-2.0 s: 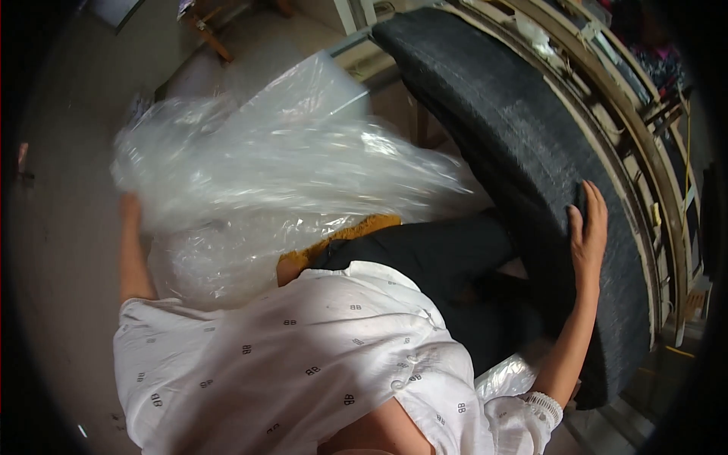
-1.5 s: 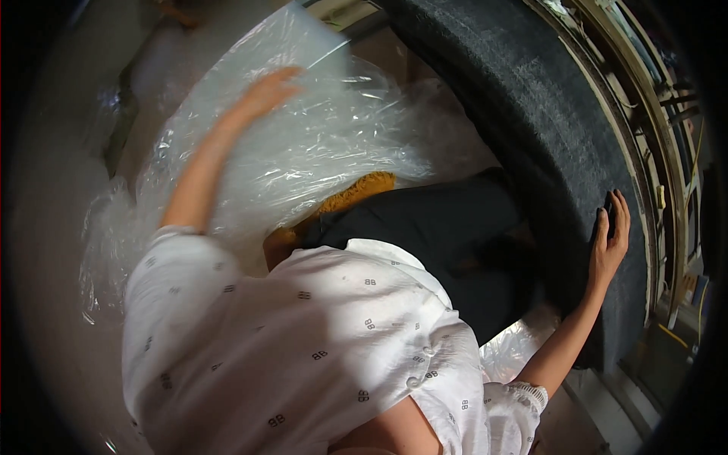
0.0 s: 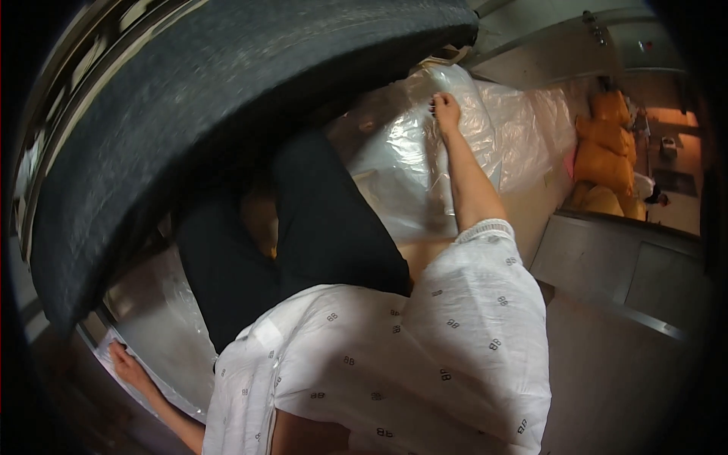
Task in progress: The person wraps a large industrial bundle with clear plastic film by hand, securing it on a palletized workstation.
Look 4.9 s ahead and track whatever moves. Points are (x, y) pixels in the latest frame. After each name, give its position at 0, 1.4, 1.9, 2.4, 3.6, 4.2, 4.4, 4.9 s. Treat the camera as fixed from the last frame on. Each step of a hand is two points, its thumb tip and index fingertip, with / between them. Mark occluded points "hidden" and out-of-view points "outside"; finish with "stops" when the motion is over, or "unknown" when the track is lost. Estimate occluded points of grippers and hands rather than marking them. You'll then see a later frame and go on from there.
large clear plastic film: (455, 148) (519, 132) (499, 90) (225, 165) (146, 230) (119, 294) (113, 426) (113, 426)
clear plastic sheet: hidden hidden hidden hidden (160, 408) (173, 403) (167, 412) (151, 424)
left hand: (118, 348)/(116, 343) (435, 159)/(425, 117) unknown
right hand: (432, 94)/(429, 94) (449, 76)/(438, 70) outside outside outside outside (63, 232)/(76, 216) (121, 384)/(129, 388)

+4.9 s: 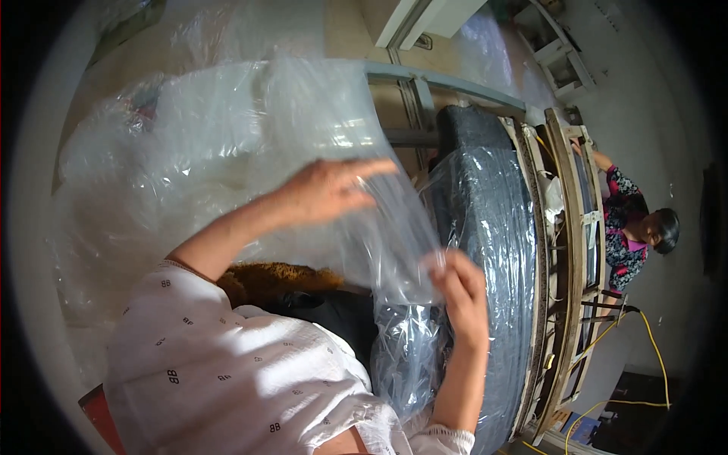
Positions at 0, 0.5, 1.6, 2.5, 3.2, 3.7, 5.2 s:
large clear plastic film: (472, 273) (472, 273) (472, 273) (472, 273) (539, 333) (532, 317) (432, 351)
clear plastic sheet: (336, 171) (393, 294) (450, 432) (404, 363) (446, 318) (453, 306) hidden
left hand: (368, 199)/(379, 187) outside (481, 395)/(489, 399) (400, 197)/(390, 196) (530, 196)/(524, 191) (510, 149)/(506, 142) (465, 53)/(463, 45)
right hand: (440, 271)/(423, 262) (429, 357)/(416, 332) outside (480, 445)/outside (477, 440)/(471, 448) outside (501, 432)/(500, 433)

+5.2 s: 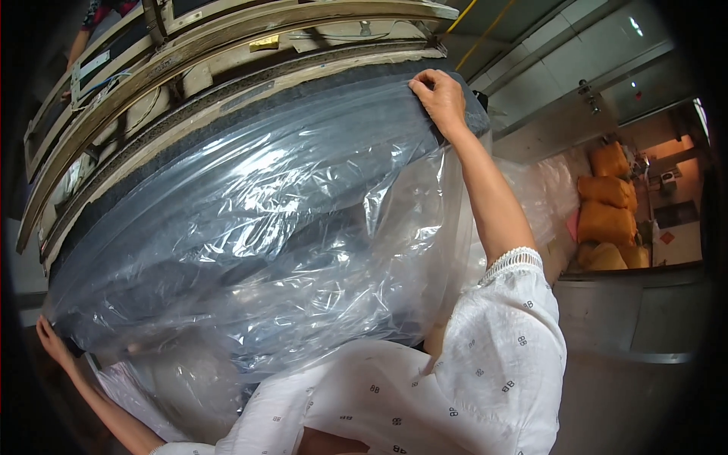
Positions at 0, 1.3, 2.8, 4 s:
large clear plastic film: (284, 233) (263, 199) (406, 239) (347, 218)
left hand: (41, 319)/(39, 315) (40, 252)/(41, 254) (394, 126)/(383, 119) (52, 335)/(53, 338)
right hand: (416, 82)/(420, 80) (402, 41)/(408, 43) (448, 142)/(453, 133) (427, 91)/(428, 70)

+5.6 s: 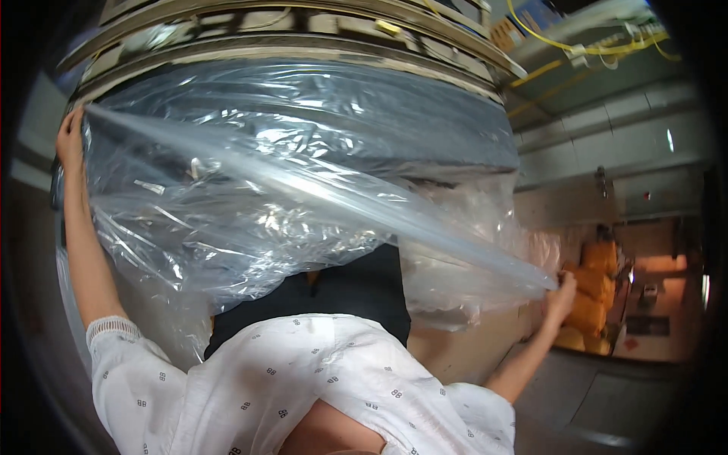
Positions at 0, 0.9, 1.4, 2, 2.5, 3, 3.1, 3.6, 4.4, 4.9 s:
large clear plastic film: (307, 193) (339, 186) (327, 188) (327, 170) (312, 188) (298, 160) (314, 154) (313, 147) (310, 154) (404, 202)
left hand: (77, 110)/(77, 109) (53, 155)/(51, 158) (53, 158)/(50, 159) (32, 180)/(30, 174) (25, 257)/(26, 249) (46, 141)/(46, 138) (66, 115)/(67, 113) (64, 105)/(65, 104) unknown
right hand: (557, 286)/(561, 276) (487, 157)/(509, 141) (458, 165)/(469, 147) (462, 97)/(464, 95) (440, 90)/(444, 89) (472, 83)/(471, 84) (482, 84)/(481, 85) (478, 80)/(489, 85) (471, 100)/(469, 114) (464, 204)/(471, 204)

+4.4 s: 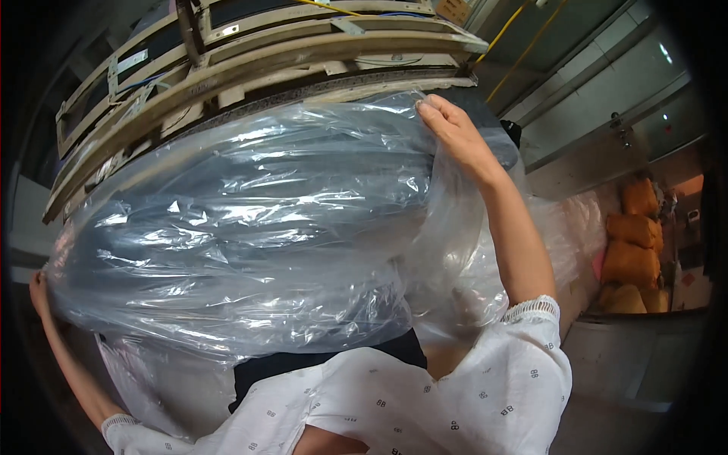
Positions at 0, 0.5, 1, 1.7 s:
large clear plastic film: (273, 227) (360, 271) (437, 278) (359, 255)
left hand: (41, 260)/(36, 255) (362, 176)/(358, 169) (89, 222)/(91, 219) (79, 288)/(82, 288)
right hand: (422, 108)/(428, 124) (446, 243)/(458, 237) (579, 236)/(578, 232) (474, 134)/(481, 107)

